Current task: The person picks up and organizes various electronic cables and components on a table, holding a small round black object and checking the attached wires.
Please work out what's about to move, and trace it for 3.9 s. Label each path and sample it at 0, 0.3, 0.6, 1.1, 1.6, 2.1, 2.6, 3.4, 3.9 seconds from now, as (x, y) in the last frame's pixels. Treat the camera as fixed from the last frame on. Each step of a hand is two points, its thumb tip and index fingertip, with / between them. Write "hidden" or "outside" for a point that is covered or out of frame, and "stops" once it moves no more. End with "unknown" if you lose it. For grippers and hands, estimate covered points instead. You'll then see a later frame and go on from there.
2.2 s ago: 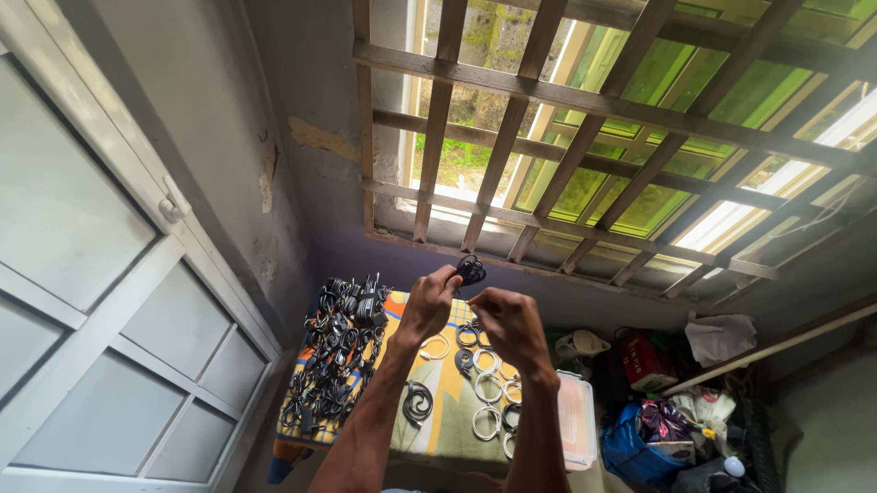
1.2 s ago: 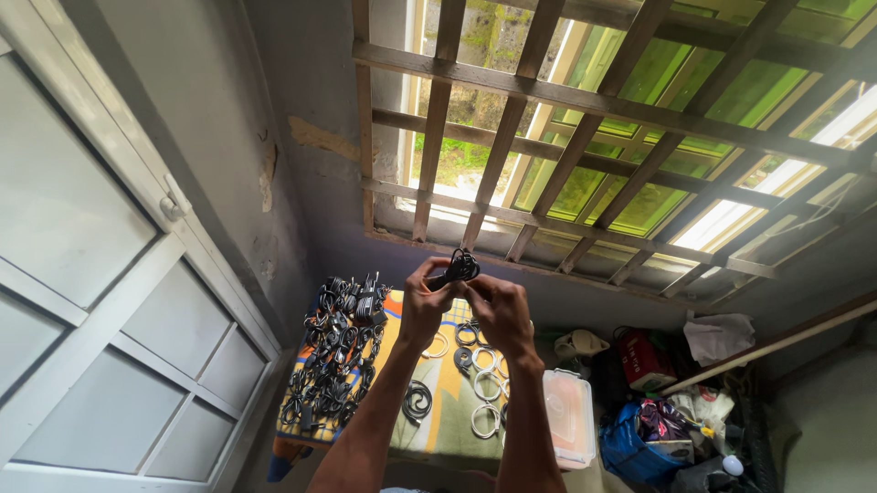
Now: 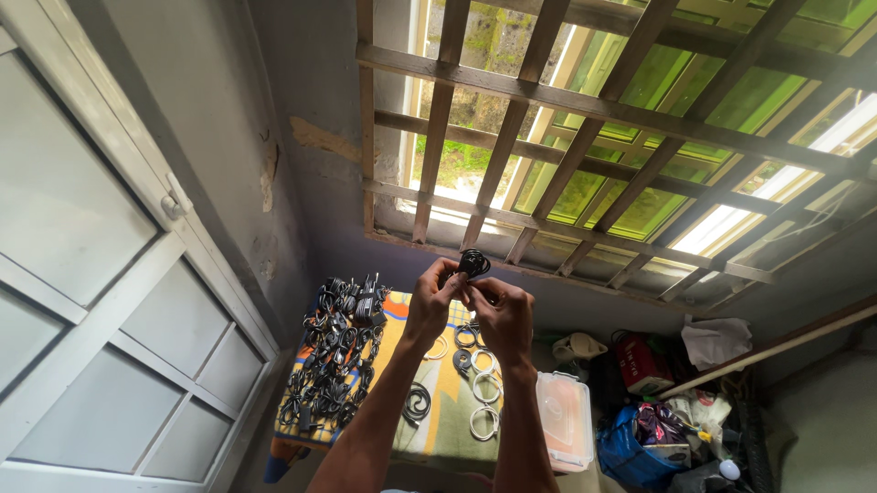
bundled black cable: (470, 267) (463, 262) (461, 262) (458, 266) (457, 266) (456, 266) (468, 267) (496, 276) (522, 285)
left hand: (463, 273)/(466, 275) (456, 269)/(461, 265) (457, 265)/(458, 264) (458, 266)/(459, 264) (452, 272)/(453, 265) (453, 273)/(453, 265) (464, 286)/(466, 266) (488, 286)/(494, 264) (511, 300)/(520, 272)
right hand: (470, 285)/(468, 281) (462, 290)/(462, 278) (468, 283)/(467, 269) (467, 279)/(469, 268) (463, 279)/(466, 274) (463, 280)/(467, 274) (470, 279)/(478, 277) (497, 295)/(508, 284) (524, 303)/(527, 294)

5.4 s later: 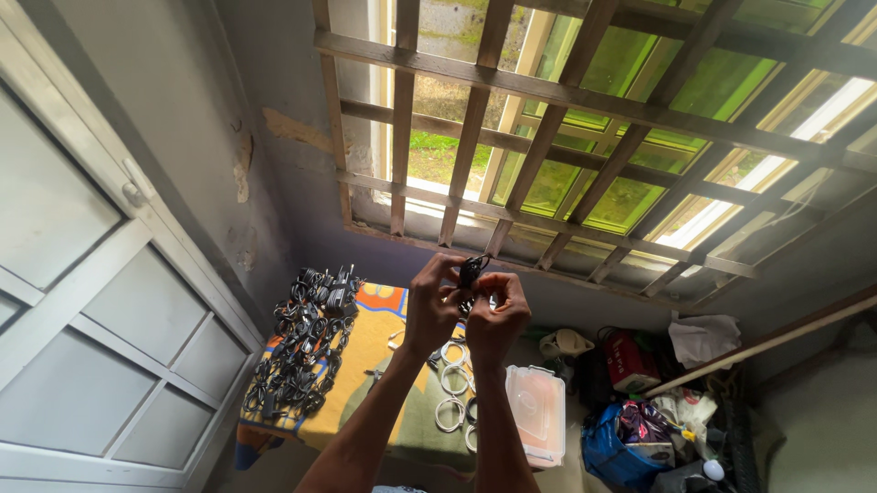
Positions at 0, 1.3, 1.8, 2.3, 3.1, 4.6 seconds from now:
bundled black cable: (470, 274) (454, 274) (443, 282) (428, 289) (379, 342) (348, 387)
left hand: (467, 289)/(467, 266) (443, 279)/(445, 270) (433, 290)/(436, 273) (417, 295)/(413, 285) (367, 350)/(361, 345) (333, 399)/(331, 376)
right hand: (480, 288)/(482, 282) (452, 280)/(453, 276) (435, 281)/(460, 254) (431, 291)/(435, 258) (366, 335)/(370, 316) (336, 368)/(336, 360)

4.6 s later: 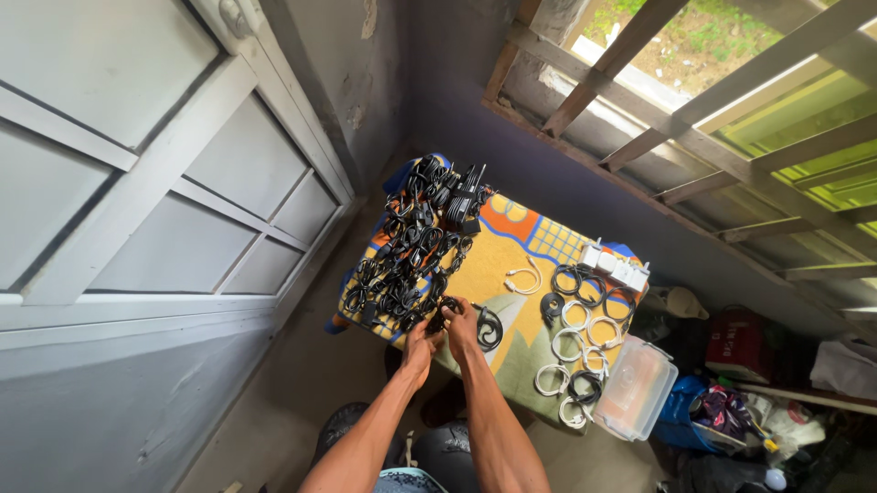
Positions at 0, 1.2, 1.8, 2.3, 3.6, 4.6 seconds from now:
thin black cable: (486, 329) (486, 329) (486, 329) (486, 329) (486, 334) (512, 351)
left hand: (434, 345)/(435, 310) (433, 346)/(430, 317) (431, 349)/(435, 323) (437, 346)/(444, 329) (471, 351)/(471, 331) (540, 368)/(548, 343)
right hand: (443, 305)/(445, 294) (441, 298)/(442, 291) (442, 312)/(452, 302) (437, 317)/(449, 303) (496, 336)/(499, 330) (533, 362)/(530, 358)

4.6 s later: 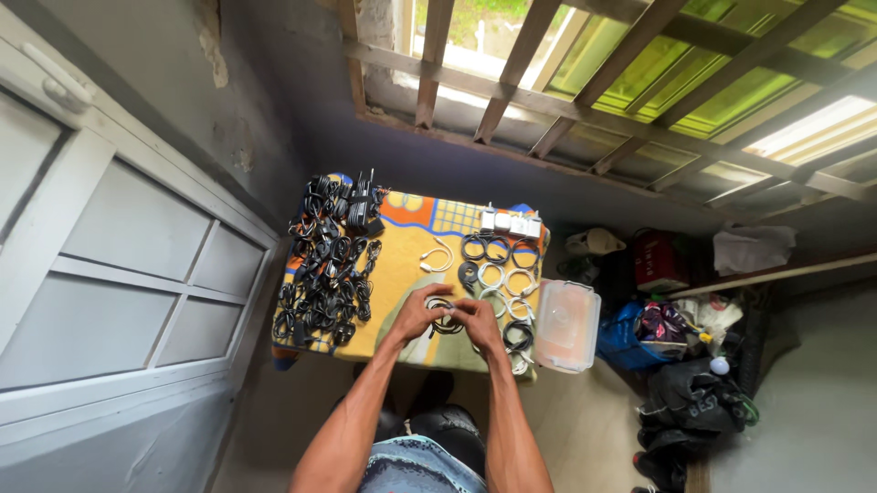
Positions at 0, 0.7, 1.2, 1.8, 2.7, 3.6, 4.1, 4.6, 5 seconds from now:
thin black cable: (443, 314) (505, 295) (509, 298) (498, 281) (500, 304) (555, 302) (546, 279) (543, 282) (555, 301)
left hand: (451, 312)/(452, 289) (487, 294)/(479, 279) (484, 291)/(480, 271) (456, 264)/(459, 253) (435, 278)/(436, 288) (519, 274)/(533, 249) (528, 259)/(538, 253) (526, 252)/(539, 247) (544, 264)/(554, 241)
right hand: (448, 310)/(446, 308) (531, 293)/(536, 287) (520, 286)/(521, 274) (554, 273)/(558, 271) (640, 290)/(665, 303) (573, 280)/(583, 259) (568, 258)/(580, 232) (574, 252)/(581, 232) (557, 269)/(569, 233)

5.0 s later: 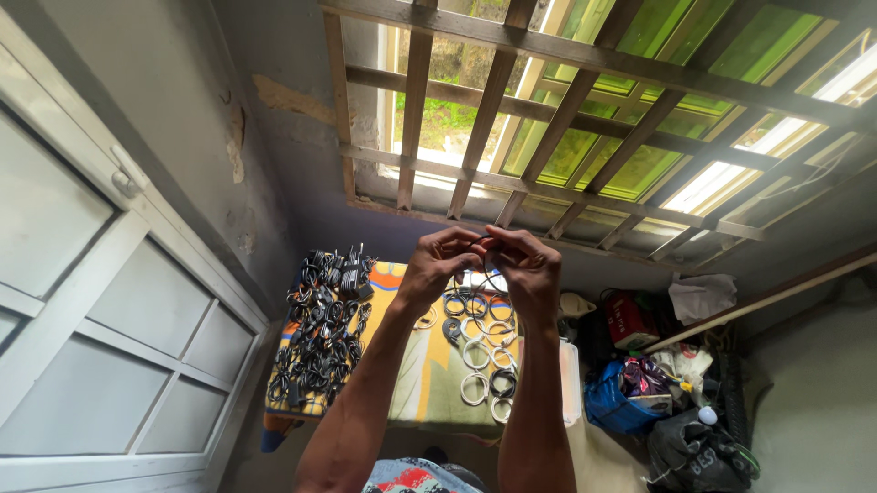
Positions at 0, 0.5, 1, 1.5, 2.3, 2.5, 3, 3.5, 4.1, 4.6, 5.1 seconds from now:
thin black cable: (484, 267) (481, 253) (472, 261) (462, 257) (461, 259) (464, 261) (461, 261) (466, 254) (467, 251) (499, 274) (492, 281)
left hand: (479, 256)/(484, 240) (475, 252)/(485, 243) (470, 255)/(475, 235) (458, 251)/(460, 227) (425, 264)/(435, 274) (419, 271)/(425, 282) (396, 261)/(409, 273) (385, 250)/(403, 268) (400, 259)/(411, 274) (445, 267)/(444, 236) (487, 262)/(490, 267)
right hand: (486, 254)/(489, 227) (496, 249)/(503, 221) (490, 254)/(495, 230) (471, 276)/(484, 232) (535, 256)/(544, 237) (547, 255)/(561, 237) (560, 251)/(570, 237) (570, 253)/(580, 240) (558, 253)/(568, 239) (526, 264)/(530, 248) (518, 285)/(520, 269)

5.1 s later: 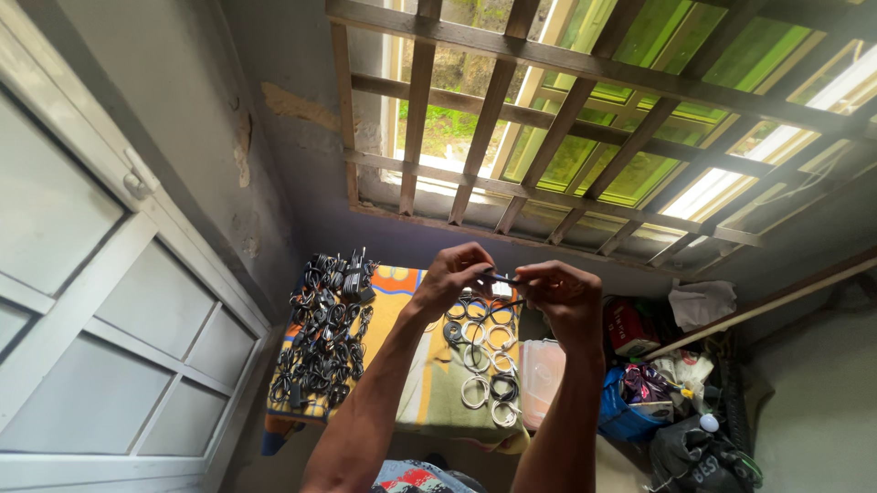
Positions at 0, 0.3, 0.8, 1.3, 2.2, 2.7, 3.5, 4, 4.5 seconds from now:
thin black cable: (495, 283) (476, 275) (468, 256) (464, 258) (473, 258) (477, 272) (484, 278) (485, 276) (487, 270)
left hand: (489, 265)/(492, 271) (472, 246)/(468, 248) (461, 245)/(466, 240) (455, 244)/(462, 232) (470, 253)/(469, 246) (470, 262)/(478, 252) (483, 269)/(487, 263) (477, 270)/(484, 261) (475, 267)/(479, 255)
right hand: (520, 287)/(521, 271) (495, 296)/(491, 277) (477, 267)/(475, 267) (471, 270)/(470, 263) (473, 266)/(477, 262) (481, 262)/(481, 250) (495, 266)/(496, 253) (493, 274)/(495, 270) (493, 261)/(498, 254)

